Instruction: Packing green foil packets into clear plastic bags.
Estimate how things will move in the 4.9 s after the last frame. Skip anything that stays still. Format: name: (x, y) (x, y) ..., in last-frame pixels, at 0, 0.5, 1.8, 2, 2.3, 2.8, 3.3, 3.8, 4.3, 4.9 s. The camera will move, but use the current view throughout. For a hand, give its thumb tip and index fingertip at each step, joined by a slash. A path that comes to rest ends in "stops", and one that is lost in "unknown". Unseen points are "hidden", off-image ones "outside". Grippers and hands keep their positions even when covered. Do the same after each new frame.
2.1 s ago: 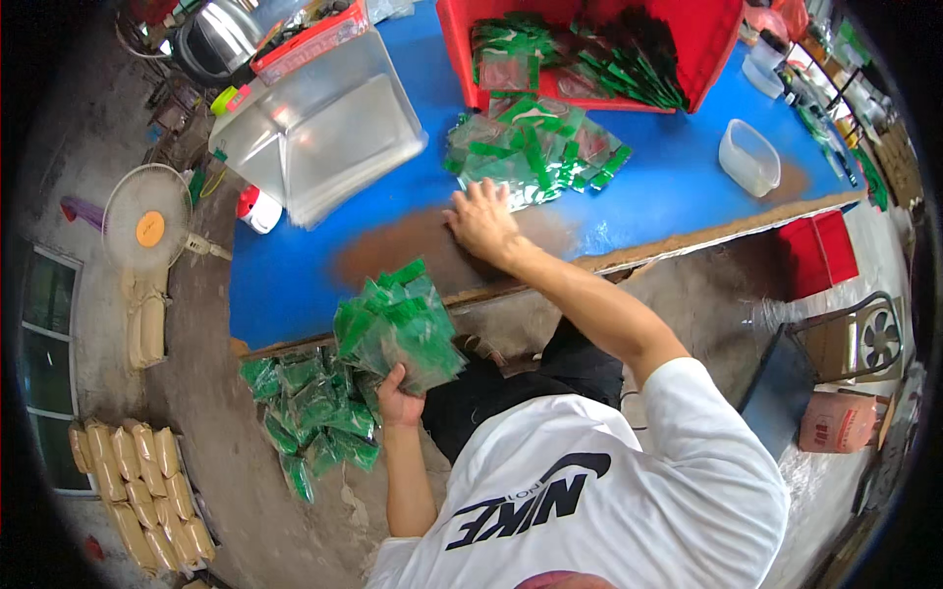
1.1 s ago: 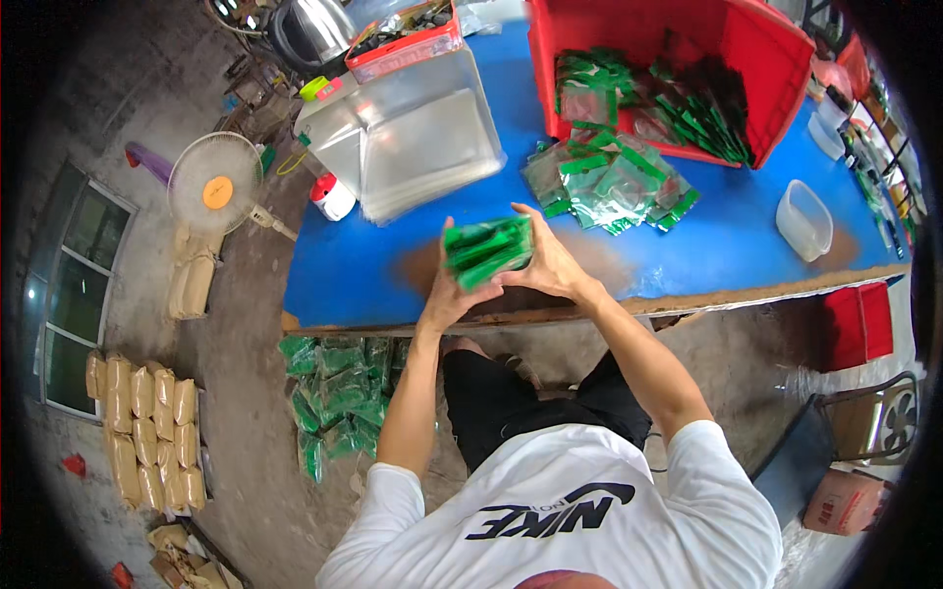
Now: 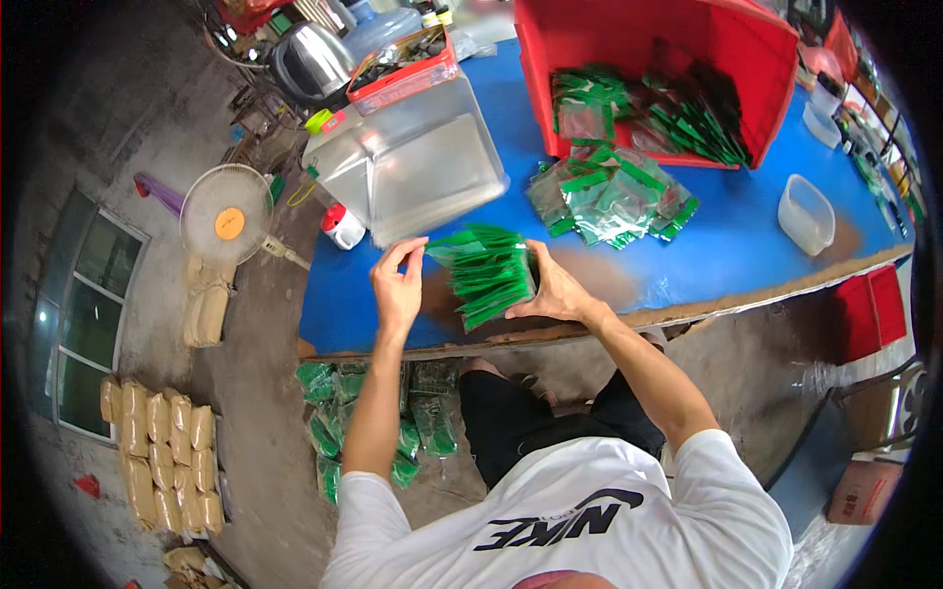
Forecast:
stack of green foil packets: (486, 272) (502, 266) (496, 281) (526, 273) (518, 266) (474, 303) (450, 367) (472, 354) (490, 357) (525, 335)
left hand: (418, 248)/(422, 240) (437, 257)/(475, 237) (507, 317)/(448, 256) (534, 311)/(490, 253) (526, 304)/(496, 259) (454, 356)/(467, 331) (433, 350)/(454, 333) (466, 356)/(475, 321) (473, 401)/(468, 334) (494, 346)/(469, 278)
right hand: (510, 316)/(524, 239) (511, 299)/(528, 234) (506, 287)/(525, 243) (537, 281)/(540, 251) (547, 228)/(548, 235) (585, 218)/(576, 231) (486, 367)/(483, 294) (502, 358)/(484, 314) (523, 313)/(518, 316) (521, 339)/(519, 317)

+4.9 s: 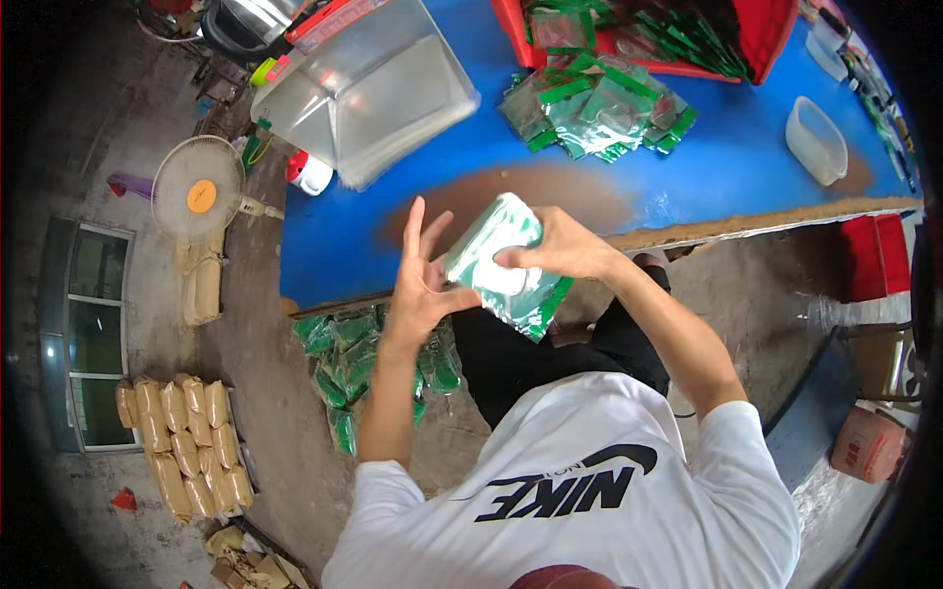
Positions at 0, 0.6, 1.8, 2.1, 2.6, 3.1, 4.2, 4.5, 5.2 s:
stack of green foil packets: (508, 265) (514, 242) (548, 207) (563, 228) (558, 219) (548, 209) (514, 183) (510, 166) (517, 228)
clear plastic bag: hidden hidden (440, 180) (450, 210) (496, 222) (542, 200) (552, 176) (560, 167) (552, 216)
left hand: (472, 281)/(441, 207) (457, 216)/(460, 202) (434, 178)/(418, 192) (464, 213)/(453, 214) (494, 196)/(485, 200) (556, 206)/(531, 171) (590, 254)/(621, 186) (597, 224)/(616, 182) (556, 127)/(556, 120)
right hand: (503, 269)/(501, 245) (503, 259)/(503, 200) (579, 181)/(554, 184) (567, 196)/(566, 194) (553, 191)/(548, 193) (535, 183)/(533, 180) (528, 203)/(521, 172) (521, 171)/(523, 154) (499, 214)/(503, 194)

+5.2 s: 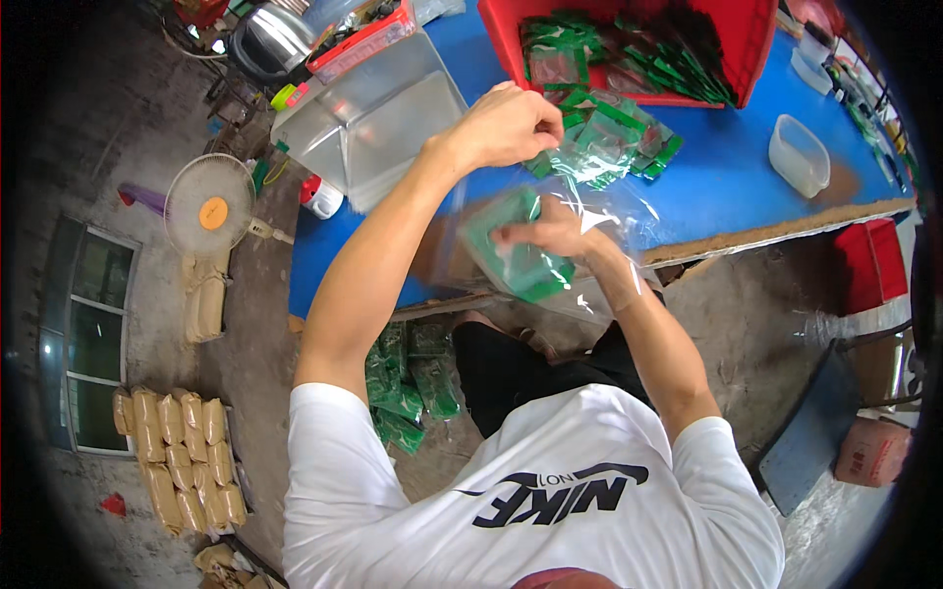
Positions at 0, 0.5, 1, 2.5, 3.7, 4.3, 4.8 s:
stack of green foil packets: (516, 247) (532, 263) (496, 246) (488, 271) (504, 269) (514, 248) (503, 243)
clear plastic bag: (548, 236) (551, 259) (539, 244) (528, 273) (532, 289) (539, 274) (528, 270)
left hand: (552, 153)/(552, 146) (543, 159)/(543, 119) (438, 227)/(464, 215) (402, 253)/(413, 247) (431, 262)/(468, 258) (455, 267)/(472, 259) (456, 274)/(475, 260)
right hand: (499, 233)/(503, 216) (515, 243)/(515, 232) (504, 213)/(502, 222) (500, 240)/(493, 246) (541, 242)/(517, 248) (583, 220)/(528, 219) (552, 207)/(502, 223)

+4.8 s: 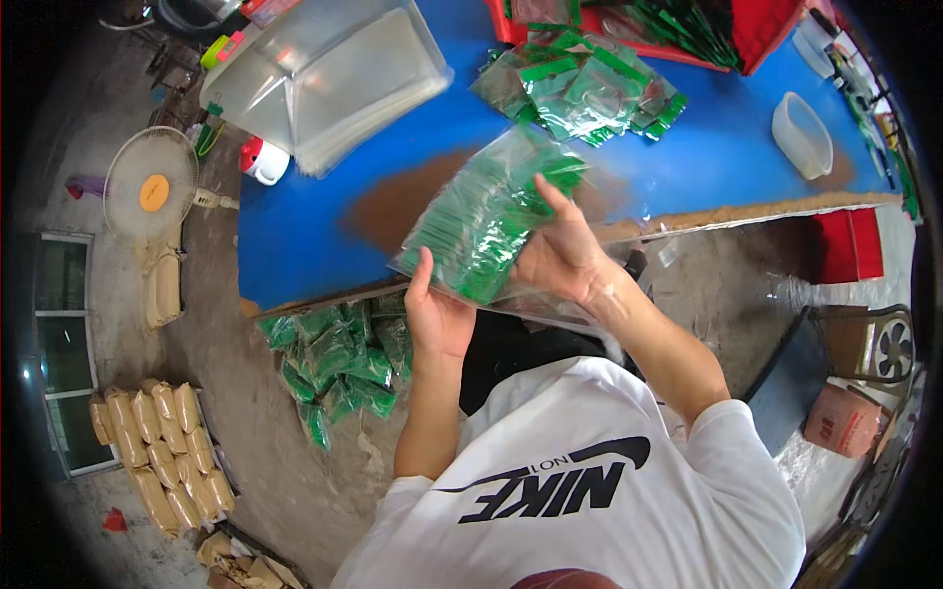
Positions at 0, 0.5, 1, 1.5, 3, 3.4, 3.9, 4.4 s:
stack of green foil packets: (489, 215) (469, 216) (442, 211) (439, 181) (320, 227) stops
clear plastic bag: (516, 243) (502, 244) (479, 250) (458, 235) (341, 272) stops
stack of green foil packets: hidden hidden hidden hidden (493, 250) (496, 263) (476, 310) (483, 273)
left hand: (429, 247)/(450, 228) (422, 246)/(432, 232) (380, 234)/(359, 221) (450, 193)/(445, 155) (492, 264)/(504, 257) (507, 282)/(500, 265) (483, 333)/(475, 317) (481, 299)/(489, 278)
right hand: (547, 171)/(484, 187) (548, 193)/(542, 197) (537, 212)/(541, 192) (564, 346)/(545, 332) (546, 264)/(552, 215) (537, 242)/(529, 223) (508, 270)/(505, 225) (539, 299)/(508, 291)

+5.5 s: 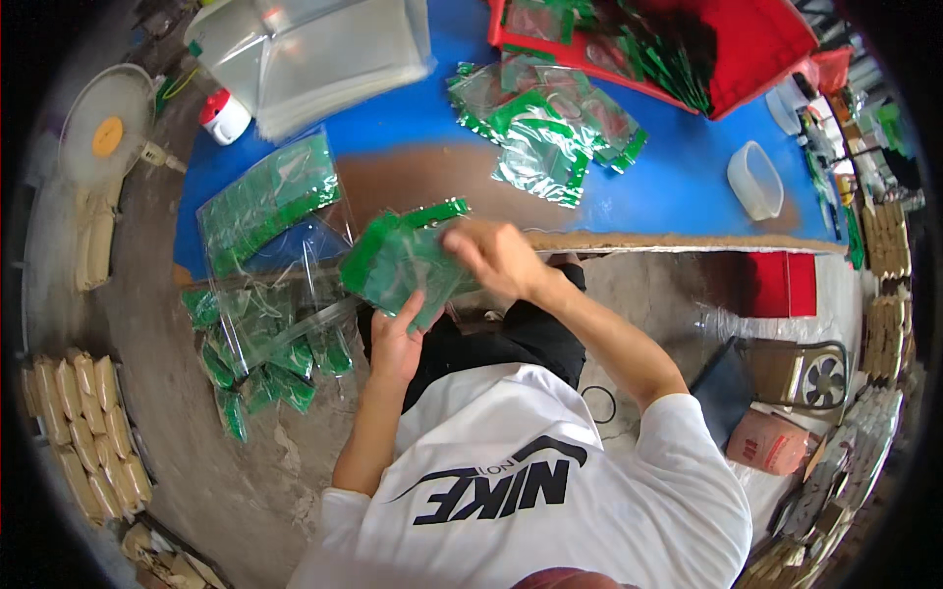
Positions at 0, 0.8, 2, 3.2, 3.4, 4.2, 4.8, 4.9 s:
stack of green foil packets: (405, 265) (405, 290) (421, 275) (428, 258) (398, 273) (392, 263) (411, 272) (415, 281)
loose pile of green foil packets: (547, 127) (547, 127) (539, 114) (545, 125) (532, 127) stops
left hand: (419, 295)/(412, 272) (426, 328)/(414, 292) (425, 303)/(424, 280) (430, 296)/(427, 266) (406, 309)/(399, 276) (403, 296)/(401, 270) (417, 305)/(414, 277) (418, 314)/(419, 287)
right hand: (451, 249)/(458, 243) (522, 255)/(507, 231) (524, 135)/(540, 119) (496, 121)/(510, 111) (452, 193)/(464, 174) (439, 154)/(450, 139) (467, 178)/(487, 146) (468, 213)/(487, 170)

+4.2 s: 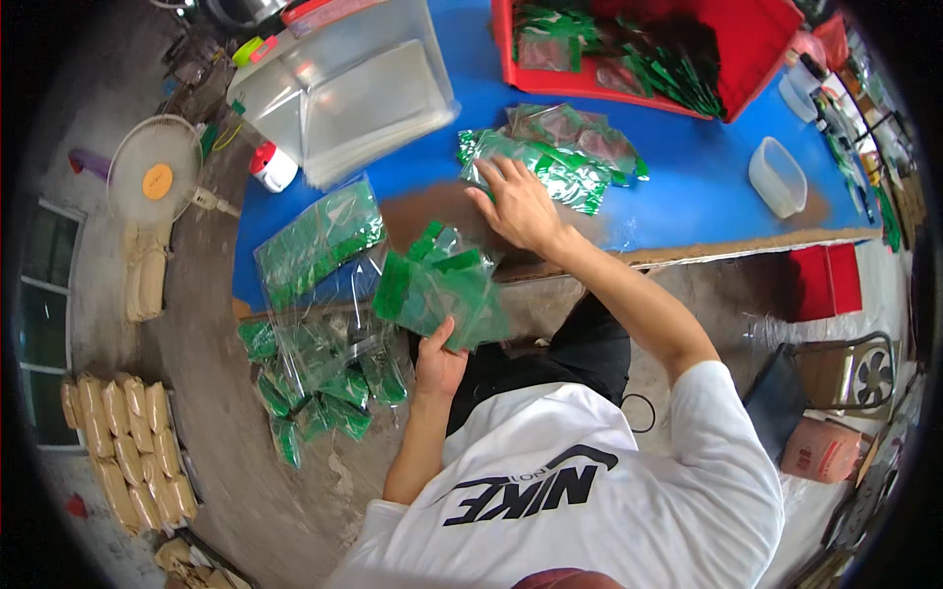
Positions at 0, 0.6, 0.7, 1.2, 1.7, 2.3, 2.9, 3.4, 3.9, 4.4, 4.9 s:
stack of green foil packets: (439, 292) (457, 300) (461, 307) (460, 309) (463, 310) (455, 308) (449, 313) (439, 327) (448, 319) (456, 315) (462, 301)
loose pile of green foil packets: (553, 158) (553, 160) (555, 160) (514, 183) (547, 185) (550, 192) (567, 186) (567, 186) (569, 187) (579, 187) (579, 187)
left hand: (450, 321)/(448, 298) (463, 330)/(461, 304) (465, 338)/(465, 313) (464, 338)/(463, 311) (468, 339)/(466, 313) (461, 337)/(458, 308) (458, 339)/(459, 316) (449, 362)/(449, 326) (450, 348)/(448, 319) (454, 337)/(460, 310) (458, 333)/(463, 309)
right hand: (475, 189)/(484, 174) (503, 210)/(520, 179) (506, 242)/(521, 201) (495, 192)/(502, 151) (546, 176)/(555, 138) (518, 259)/(516, 236) (489, 287)/(468, 271) (518, 252)/(515, 239) (501, 250)/(510, 207) (521, 286)/(505, 255) (519, 242)/(519, 211)

